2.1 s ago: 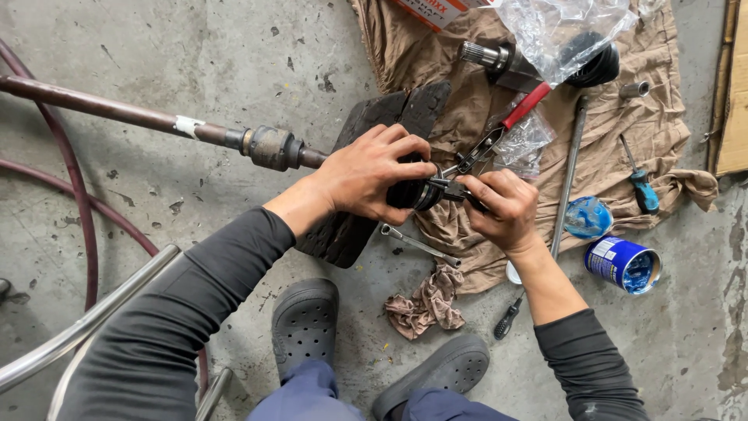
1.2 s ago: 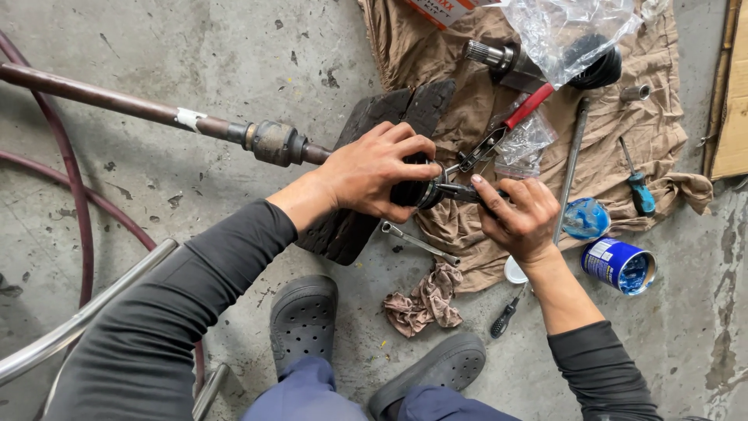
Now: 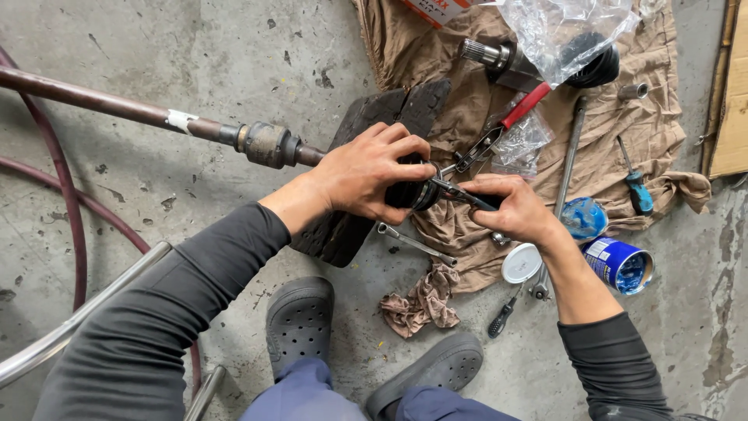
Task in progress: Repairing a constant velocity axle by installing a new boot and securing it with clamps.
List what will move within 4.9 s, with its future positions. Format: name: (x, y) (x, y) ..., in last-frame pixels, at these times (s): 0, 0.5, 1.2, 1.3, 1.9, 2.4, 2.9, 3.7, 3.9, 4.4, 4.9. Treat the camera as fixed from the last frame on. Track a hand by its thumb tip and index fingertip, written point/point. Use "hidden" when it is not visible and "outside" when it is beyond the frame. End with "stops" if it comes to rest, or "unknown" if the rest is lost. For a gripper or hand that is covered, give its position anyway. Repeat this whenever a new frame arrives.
dark-handled needle-nose pliers: (466, 196) (464, 197) (458, 191) (457, 191) (455, 189) (455, 192) (465, 196) (461, 195) (458, 195) (455, 194) (450, 192)
right hand: (476, 216)/(458, 188) (471, 213)/(454, 187) (470, 194)/(462, 179) (469, 194)/(463, 177) (473, 196)/(463, 176) (474, 198)/(464, 178) (480, 216)/(455, 184) (472, 209)/(453, 185) (472, 209)/(451, 184) (463, 200)/(454, 180) (465, 193)/(456, 177)

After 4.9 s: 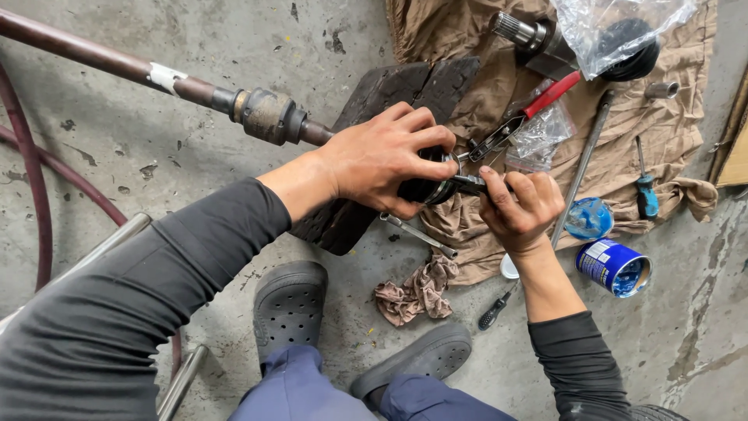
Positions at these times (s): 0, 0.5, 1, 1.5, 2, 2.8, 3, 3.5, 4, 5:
CV axle shaft with black boot: (268, 116) (270, 117) (272, 118) (272, 122) (271, 125) (265, 123) (263, 123) (264, 120) (292, 121) (301, 115)
dark-handled needle-nose pliers: (472, 185) (478, 185) (484, 196) (468, 223) (464, 230) (453, 230) (450, 229) (446, 223) (437, 244) (465, 265)
small thin blue-handled screwdriver: hidden hidden (480, 180) (480, 180) (480, 180) (480, 180) (480, 180) (480, 180) (480, 180) (487, 246)
right hand: (488, 187)/(483, 170) (500, 176)/(487, 166) (493, 208)/(492, 177) (459, 239)/(472, 203) (445, 248)/(473, 203) (438, 256)/(464, 232) (434, 256)/(462, 234) (426, 249)/(453, 246) (403, 251)/(431, 232) (494, 265)/(481, 249)

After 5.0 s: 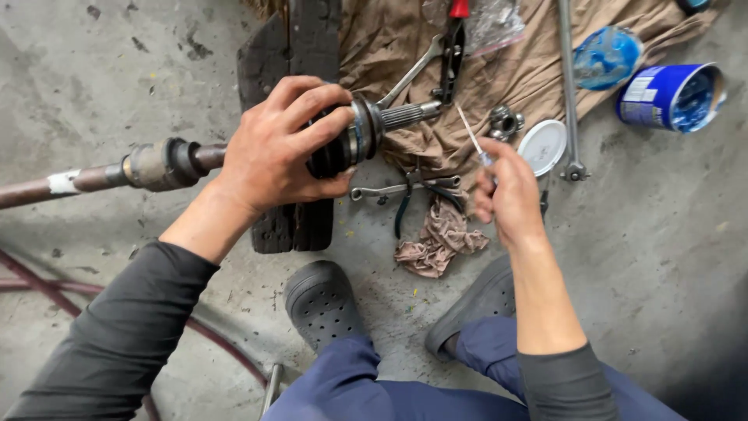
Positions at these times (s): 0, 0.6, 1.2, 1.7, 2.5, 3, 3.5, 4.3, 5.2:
CV axle shaft with black boot: (164, 165) (156, 173) (153, 174) (152, 172) (152, 175) (150, 175) (144, 182) stops
small thin blue-handled screwdriver: (478, 147) (370, 177) (361, 165) (355, 150) (347, 145) (345, 141) (340, 137) (339, 138) (432, 205)
left hand: (343, 168)/(354, 115) (339, 175)/(344, 116) (338, 175)/(344, 114) (340, 171)/(342, 115) (339, 171)/(337, 109) (338, 171)/(336, 107) (337, 168)/(330, 104) (338, 164)/(330, 100) (332, 163)/(325, 100)
right hand: (500, 161)/(478, 152) (387, 213)/(379, 171) (380, 210)/(371, 156) (386, 209)/(365, 151) (369, 207)/(358, 152) (370, 206)/(358, 148) (363, 195)/(353, 137) (355, 186)/(349, 138) (421, 170)/(406, 135)

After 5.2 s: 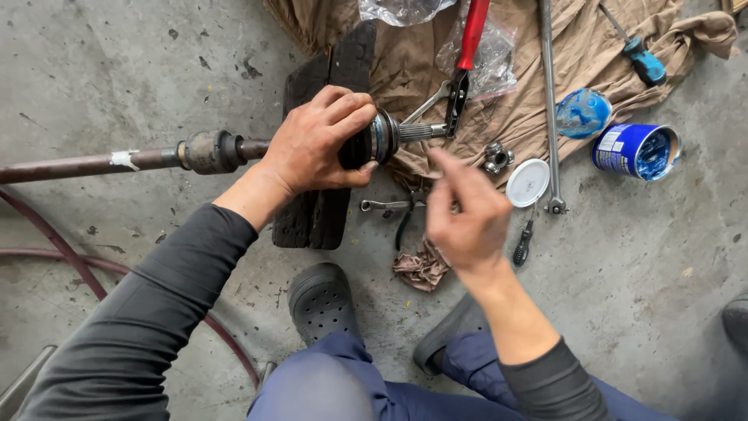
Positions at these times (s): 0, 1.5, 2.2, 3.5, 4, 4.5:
dark-handled needle-nose pliers: (409, 213) (445, 250) (414, 253) stops
small thin blue-handled screwdriver: (453, 206) (492, 195) (476, 168) (389, 137) (382, 135) (382, 137)
right hand: (446, 175)/(438, 144) (436, 264)/(421, 228) (486, 195)/(481, 169) (421, 185)/(400, 138) (405, 178)/(398, 136) (397, 202)/(396, 142)

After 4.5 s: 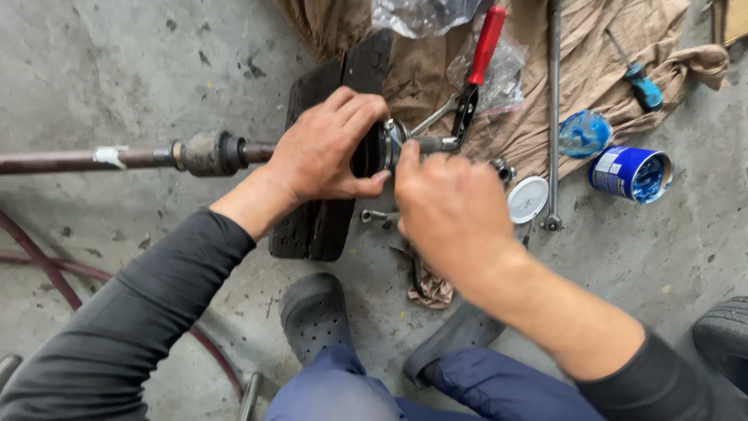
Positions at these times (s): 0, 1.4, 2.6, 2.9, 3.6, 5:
small thin blue-handled screwdriver: (396, 140) (391, 136) (400, 136) (398, 134) (415, 142) (456, 221)
right hand: (408, 208)/(410, 146) (388, 193)/(401, 143) (423, 178)/(410, 137) (423, 171)/(409, 135) (437, 160)/(433, 143) (425, 126)/(424, 101)

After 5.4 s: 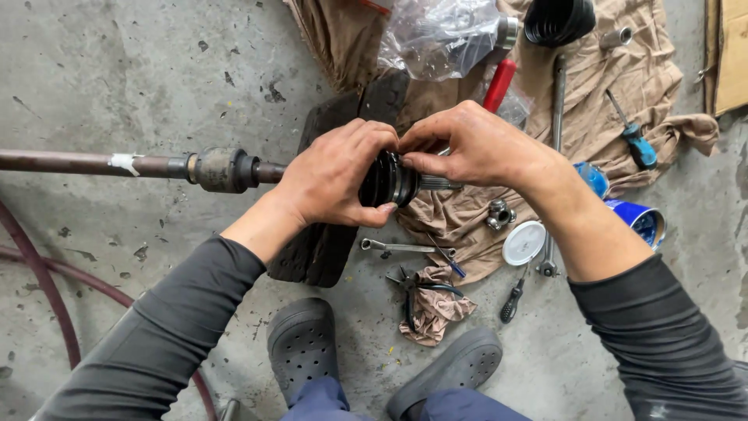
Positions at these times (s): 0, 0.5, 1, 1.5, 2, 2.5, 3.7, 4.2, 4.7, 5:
small thin blue-handled screwdriver: (449, 260) (449, 260) (449, 260) (449, 260) (449, 260) (449, 260) (446, 234) (411, 180) stops
right hand: (410, 161)/(401, 144) (406, 162)/(406, 148) (409, 164)/(407, 151) (407, 167)/(415, 153) (411, 166)/(414, 146) (409, 167)/(409, 150) (444, 249)/(453, 214) (432, 216)/(423, 188) stops

